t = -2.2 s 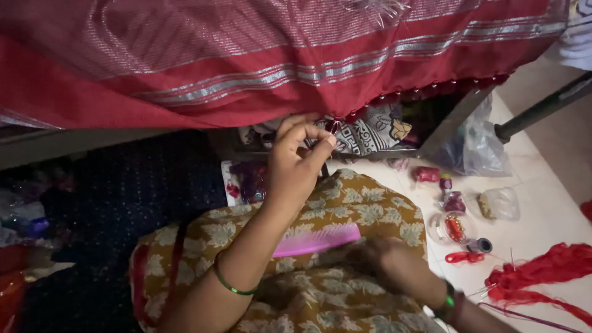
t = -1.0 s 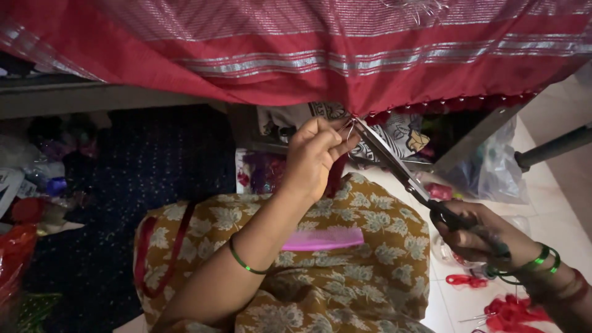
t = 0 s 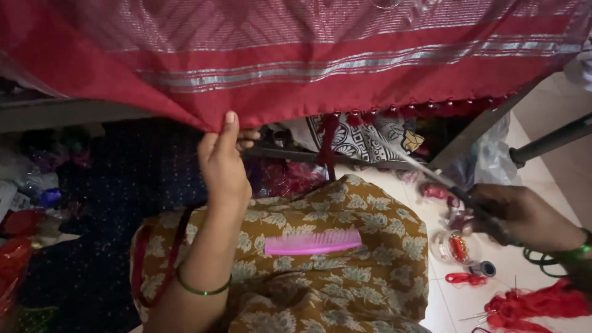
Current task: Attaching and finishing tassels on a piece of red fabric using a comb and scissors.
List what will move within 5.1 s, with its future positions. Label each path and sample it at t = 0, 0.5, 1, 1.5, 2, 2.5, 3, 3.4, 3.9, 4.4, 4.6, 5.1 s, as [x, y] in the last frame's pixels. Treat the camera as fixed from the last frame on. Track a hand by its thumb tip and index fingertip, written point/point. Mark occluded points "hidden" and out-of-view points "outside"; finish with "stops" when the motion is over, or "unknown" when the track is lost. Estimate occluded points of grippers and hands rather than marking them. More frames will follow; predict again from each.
red fabric with silver stripes: [301, 51] [309, 55] [316, 88] [316, 88] [316, 88] [316, 88] [316, 88] [316, 88] [316, 88] [316, 88] [316, 88] [318, 59]
black-handled scissors: [455, 190] [458, 163] [416, 137] [425, 174] [385, 283] stops
maroon thread bundle: [327, 146] [330, 158] [331, 157] [329, 172] [288, 246] [283, 229] [438, 169] [429, 201] [432, 203] [392, 192] [374, 187] [461, 182]
left hand: [233, 113]/[246, 118] [346, 122]/[350, 120] [335, 132]/[338, 131] [333, 145]/[339, 144] [284, 267]/[293, 271] [245, 237]/[257, 238] [284, 210]/[284, 197] [302, 210]/[300, 208] [320, 207]/[319, 202] [381, 213]/[376, 160] [366, 203]/[355, 203] [356, 128]/[358, 120]
right hand: [476, 225]/[466, 208] [476, 213]/[490, 174] [463, 164]/[443, 138] [443, 206]/[439, 189] [396, 265]/[387, 260] [302, 214]/[301, 211] [449, 172]/[446, 162] [450, 189]/[455, 188] [450, 188]/[453, 188] [385, 187]/[385, 180] [422, 157]/[421, 154] [485, 163]/[494, 155]

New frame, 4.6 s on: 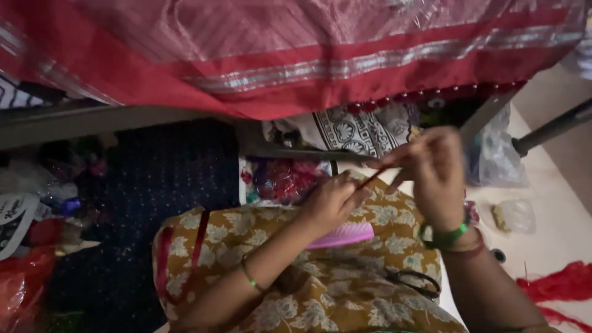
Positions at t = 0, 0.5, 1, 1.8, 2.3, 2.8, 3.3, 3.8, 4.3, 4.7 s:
red fabric with silver stripes: [310, 51] [306, 51] [310, 53] [310, 52] [308, 48] [305, 56] [299, 60] [296, 63] [321, 59] [317, 59]
maroon thread bundle: [372, 178] [457, 168] [367, 180] [357, 173] [339, 173] [347, 153] [345, 159] [430, 67] [440, 168] [344, 167]
left hand: [366, 194]/[356, 195] [352, 120]/[355, 113] [329, 114]/[347, 125] [347, 146]/[353, 147] [343, 137]/[349, 159] [345, 133]/[356, 145] [344, 125]/[356, 129] [340, 122]/[354, 128] [344, 148]/[350, 136] [345, 144]/[357, 148]
right hand: [415, 143]/[415, 141] [479, 148]/[488, 139] [376, 163]/[375, 160] [367, 152]/[361, 153] [376, 156]/[385, 148] [361, 138]/[367, 132] [391, 98]/[399, 94] outside/[576, 2] outside/[581, 218] [365, 202]/[353, 204]

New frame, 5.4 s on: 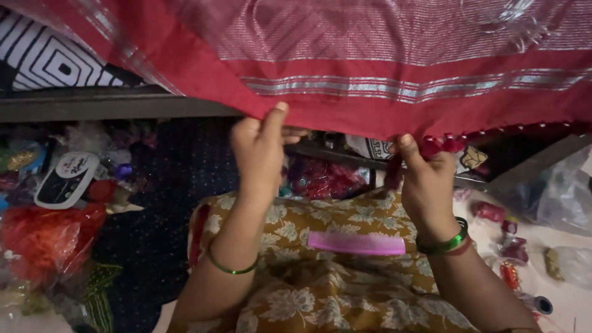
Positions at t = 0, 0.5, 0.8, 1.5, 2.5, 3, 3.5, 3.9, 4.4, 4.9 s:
red fabric with silver stripes: [361, 65] [381, 69] [377, 76] [373, 72] [357, 78] [358, 73] [353, 69] [354, 69] [358, 71] [353, 66]
pink comb: [356, 243] [356, 243] [356, 243] [356, 243] [400, 211] [466, 156] [461, 182] [464, 153] [381, 254] [357, 256]
maroon thread bundle: [393, 171] [392, 173] [405, 175] [391, 177] [373, 166] [370, 180] [377, 165] [371, 176] [376, 172] [368, 190]
left hand: [283, 106]/[292, 111] [217, 98]/[231, 67] [132, 127]/[125, 103] [368, 153]/[373, 147] [399, 133]/[401, 137] [396, 137]/[397, 146] [394, 136]/[396, 148] [393, 133]/[395, 141] [394, 143]/[398, 151] [383, 160]/[387, 167]
right hand: [407, 137]/[396, 145] [425, 138]/[411, 152] [421, 140]/[409, 153] [410, 152]/[393, 158] [407, 218]/[388, 204] [447, 164]/[433, 150] [432, 173]/[428, 172] [442, 159]/[427, 147] [385, 260]/[367, 246] [398, 128]/[388, 135]

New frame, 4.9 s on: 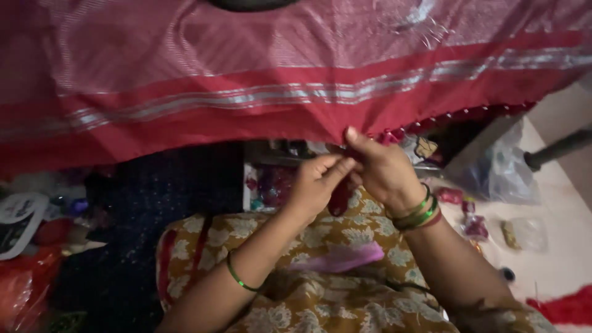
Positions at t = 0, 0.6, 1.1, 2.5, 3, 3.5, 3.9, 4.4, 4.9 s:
maroon thread bundle: [339, 194] [345, 180] [350, 169] [338, 178] [345, 174] [348, 173] [343, 183] [345, 180] [350, 179]
thin silver thread: hidden hidden hidden hidden hidden hidden hidden [417, 69] [396, 98]
left hand: [350, 163]/[355, 169] [356, 154]/[357, 151] [356, 146]/[364, 145] [362, 142]/[364, 148] [361, 144]/[362, 149] [362, 146]/[366, 149] [362, 146]/[369, 148] [361, 149]/[367, 151] [366, 148]/[371, 154]
right hand: [360, 131]/[351, 138] [367, 137]/[359, 144] [364, 161]/[361, 167] [435, 95]/[439, 107] [446, 56]/[451, 70] [389, 155]/[385, 159] [397, 162]/[395, 154] [437, 66]/[439, 63] [381, 177]/[385, 174]

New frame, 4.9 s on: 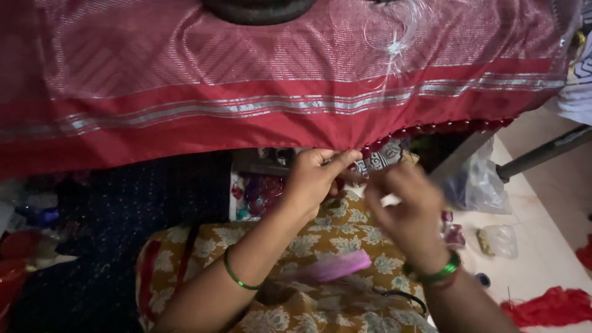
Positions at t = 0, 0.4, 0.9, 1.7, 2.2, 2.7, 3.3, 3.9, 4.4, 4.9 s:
red fabric with silver stripes: [305, 81] [317, 85] [314, 84] [306, 83] [306, 84] [309, 77] [306, 81] [317, 78] [309, 82] [328, 82]
maroon thread bundle: [339, 185] [345, 185] [345, 193] [338, 189] [328, 189] [325, 192] [331, 192] [329, 191] [327, 191] [332, 190]
thin silver thread: [384, 106] [369, 134] [352, 167] [357, 185] [350, 155] [338, 139] [333, 183] [340, 169] [345, 157] [348, 157]
left hand: [355, 155]/[359, 160] [346, 148]/[352, 151] [355, 156]/[363, 162] [347, 150]/[356, 153] [350, 160]/[346, 164] [335, 145]/[330, 139] [338, 162]/[339, 157] [334, 161]/[332, 156] [339, 162]/[338, 156] [340, 160]/[337, 154]
right hand: [371, 183]/[375, 180] [518, 230]/[515, 217] [367, 201]/[360, 175] [375, 192]/[372, 185] [369, 147]/[357, 139] [340, 129]/[339, 121] [369, 163]/[364, 153] [340, 136]/[335, 132] [378, 167]/[368, 158] [346, 141]/[342, 137]

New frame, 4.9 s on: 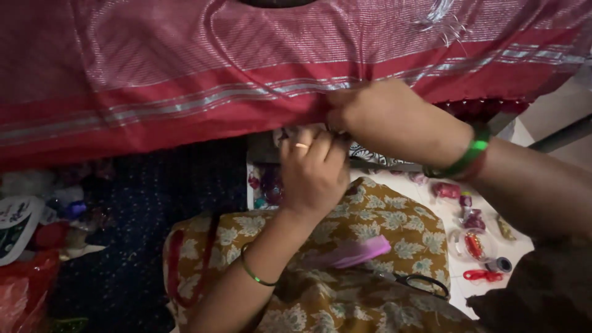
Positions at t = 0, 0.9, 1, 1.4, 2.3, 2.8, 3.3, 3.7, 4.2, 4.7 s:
maroon thread bundle: [336, 177] [350, 173] [352, 166] [355, 167] [361, 170] [356, 171] [358, 168] [360, 166] stops
thin silver thread: [350, 142] [355, 142] [351, 139] [356, 144] hidden hidden hidden [363, 143] [361, 145] [351, 133]
left hand: [342, 146]/[338, 140] [358, 150]/[348, 147] [348, 146]/[342, 141] [356, 148]/[351, 148] [353, 144]/[351, 142] [356, 149]/[353, 149] [354, 160]/[354, 157] [365, 164]/[363, 156] [350, 157]/[356, 148] [334, 131]/[330, 133]
right hand: [346, 126]/[342, 123] [365, 136]/[361, 139] [365, 137]/[362, 138] [362, 139]/[367, 134] [369, 146]/[363, 130] [371, 152]/[369, 141] [384, 131]/[383, 124] [369, 154]/[370, 149] [377, 156]/[373, 148] [380, 149]/[363, 138]

